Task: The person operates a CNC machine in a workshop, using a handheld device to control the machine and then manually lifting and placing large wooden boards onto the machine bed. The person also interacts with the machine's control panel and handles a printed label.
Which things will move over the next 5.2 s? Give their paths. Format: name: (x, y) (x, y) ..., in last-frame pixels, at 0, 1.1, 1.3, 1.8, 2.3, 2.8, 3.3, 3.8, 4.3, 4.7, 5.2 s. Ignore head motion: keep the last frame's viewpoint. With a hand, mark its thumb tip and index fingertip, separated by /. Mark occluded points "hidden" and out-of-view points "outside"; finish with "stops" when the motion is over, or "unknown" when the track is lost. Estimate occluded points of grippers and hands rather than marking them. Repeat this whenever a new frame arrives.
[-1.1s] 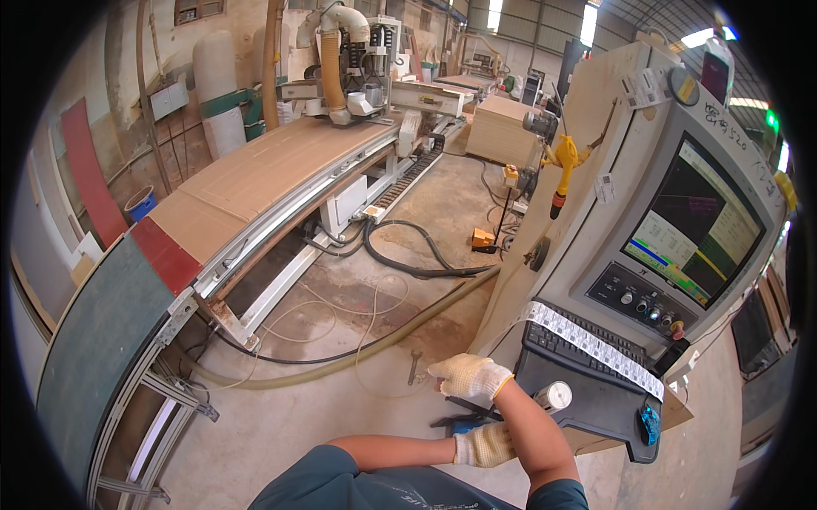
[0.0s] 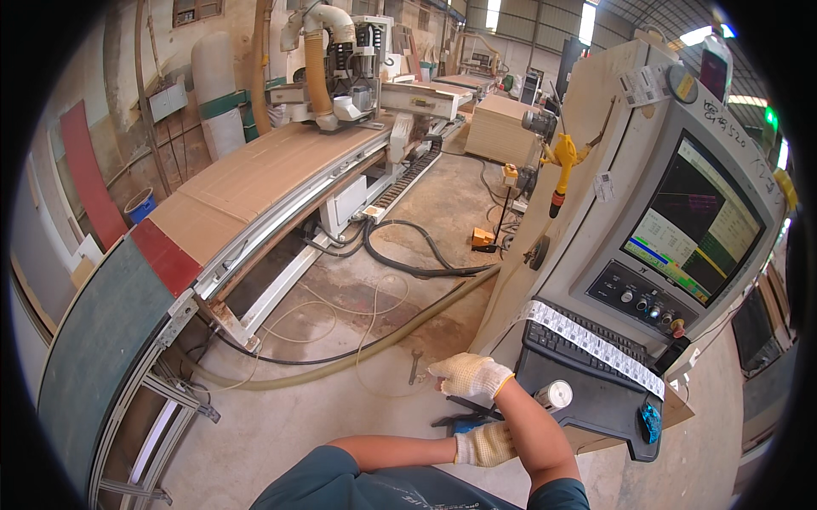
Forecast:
black and blue computer mouse: (650, 423) (650, 423) (650, 423) (650, 423) (650, 423) (650, 423) (642, 417) (636, 411) stops
left hand: (513, 451)/(527, 444) (511, 451)/(525, 445) (513, 452)/(525, 446) (514, 456)/(531, 454) (519, 481)/(537, 473) (510, 454)/(520, 444) (509, 429)/(511, 428) stops
right hand: (441, 387)/(438, 379) (441, 389)/(433, 379) (443, 389)/(435, 378) (447, 387)/(438, 377) (454, 366)/(454, 361) (429, 398)/(432, 384) (655, 414)/(663, 403) (630, 420)/(643, 401) stops

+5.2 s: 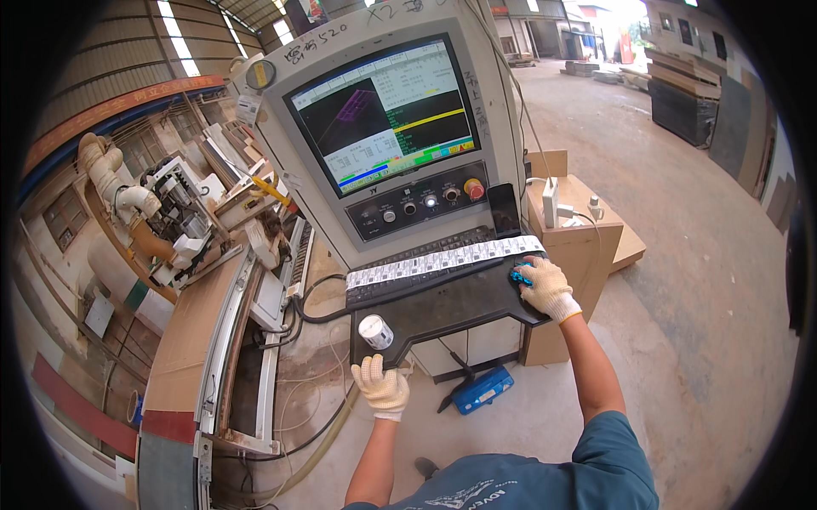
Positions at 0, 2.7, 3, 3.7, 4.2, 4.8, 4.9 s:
yellow air blow gun: (269, 190) (232, 195) (263, 267) (313, 274) (306, 244) (280, 219) (281, 211)
right hand: (523, 287)/(519, 272) (271, 219)/(273, 215) (280, 276)/(276, 271) (318, 284)/(319, 286) (310, 251)/(312, 253) (285, 223)/(285, 225) (286, 214)/(286, 216)

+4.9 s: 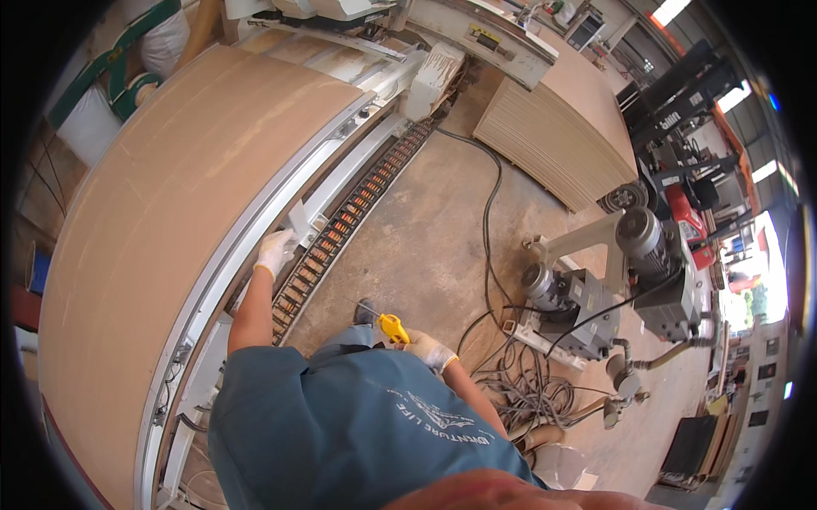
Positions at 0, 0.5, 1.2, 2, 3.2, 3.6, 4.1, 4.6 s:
yellow air blow gun: (392, 329) (466, 205) (436, 113) (363, 91) (270, 182) (316, 193) (371, 136) (371, 168)
left hand: (294, 229)/(298, 233) (372, 226)/(370, 231) (353, 248)/(354, 259) (319, 278)/(318, 281) (485, 348)/(484, 349) (491, 447)/(492, 458) (472, 496)/(473, 507) (421, 340)/(413, 345)
right hand: (396, 346)/(391, 339) (470, 226)/(465, 221) (447, 124)/(443, 125) (372, 101)/(368, 101) (281, 191)/(284, 194) (337, 195)/(329, 198) (391, 142)/(385, 145) (388, 180)/(383, 176)

